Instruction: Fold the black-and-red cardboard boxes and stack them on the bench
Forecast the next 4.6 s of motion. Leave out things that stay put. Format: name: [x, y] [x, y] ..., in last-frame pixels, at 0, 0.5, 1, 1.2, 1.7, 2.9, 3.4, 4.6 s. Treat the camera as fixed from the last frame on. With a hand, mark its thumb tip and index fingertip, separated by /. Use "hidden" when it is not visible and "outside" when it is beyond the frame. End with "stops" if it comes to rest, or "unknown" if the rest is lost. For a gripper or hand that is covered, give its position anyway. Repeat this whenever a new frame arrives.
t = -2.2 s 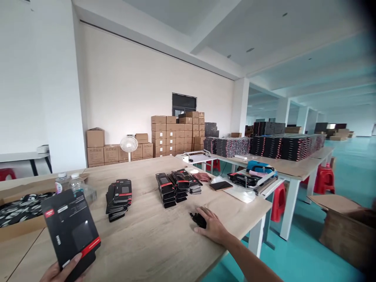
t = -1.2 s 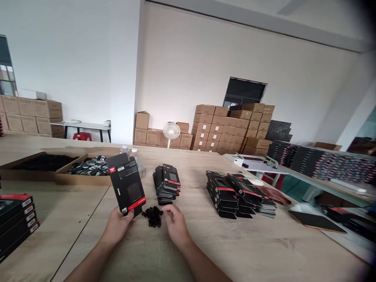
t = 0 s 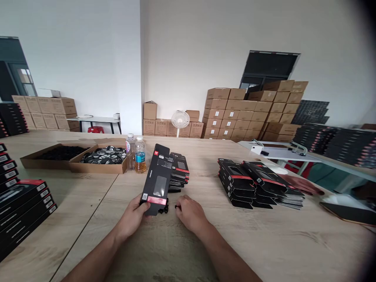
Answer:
black-and-red cardboard box: [157, 179] [156, 172] [175, 178] [172, 176] [161, 189] [148, 232] [157, 214] [159, 229]
left hand: [152, 202]/[154, 198] [155, 196]/[156, 201] [165, 210]/[167, 217] [164, 211]/[166, 211] [159, 204]/[159, 211] [148, 201]/[170, 226] [158, 196]/[158, 206] [162, 194]/[161, 192]
right hand: [180, 208]/[177, 208] [167, 201]/[167, 207] [167, 207]/[162, 213] [164, 204]/[158, 207] [170, 192]/[168, 202] [172, 203]/[165, 210] [160, 202]/[157, 198] [171, 192]/[168, 199]

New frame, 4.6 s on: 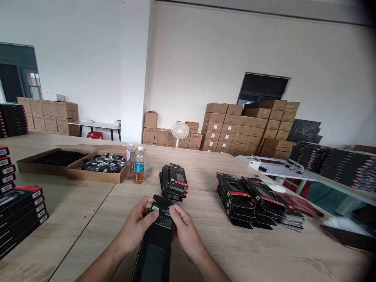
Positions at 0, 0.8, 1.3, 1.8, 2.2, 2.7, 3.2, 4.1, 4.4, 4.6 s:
black-and-red cardboard box: [156, 247] [162, 254] [162, 253] [159, 245] [149, 209] [152, 208] [156, 201] stops
left hand: [160, 208]/[159, 206] [169, 227]/[169, 222] [167, 222]/[168, 211] [159, 210]/[159, 206] [136, 189]/[129, 186] [137, 192]/[139, 180] [138, 193]/[139, 181] [139, 193]/[131, 176] [142, 197]/[141, 187] [140, 197]/[142, 186]
right hand: [170, 206]/[165, 213] [175, 209]/[174, 216] [173, 212]/[175, 218] [173, 211]/[163, 202] [159, 241]/[160, 197] [174, 233]/[159, 198] [173, 222]/[167, 194] [170, 226]/[163, 196] [172, 219]/[168, 196] [173, 220]/[167, 195]

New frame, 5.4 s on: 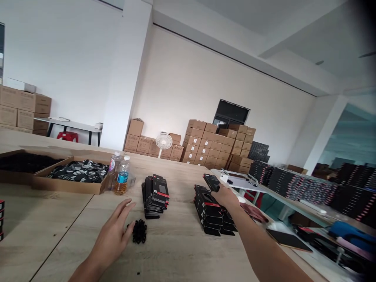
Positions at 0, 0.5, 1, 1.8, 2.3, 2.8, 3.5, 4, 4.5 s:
black-and-red cardboard box: [212, 183] [207, 190] stops
black-and-red cardboard box: [160, 187] [160, 187] [160, 187] [160, 187] [161, 187] [166, 186] [131, 191] [139, 195] [142, 194]
left hand: [131, 220]/[136, 203] [130, 222]/[136, 211] [130, 222]/[137, 213] [130, 223]/[137, 213] [130, 221]/[136, 217] [133, 221]/[137, 220] [136, 218]/[135, 213] [135, 223]/[135, 218] [139, 220]/[135, 221]
right hand: [214, 191]/[218, 186] [205, 200]/[209, 193] [208, 198]/[209, 189] [200, 189]/[204, 183] [166, 193]/[165, 198] [174, 189]/[173, 192] [144, 231]/[147, 233] [155, 242]/[148, 237] [153, 246]/[146, 248]

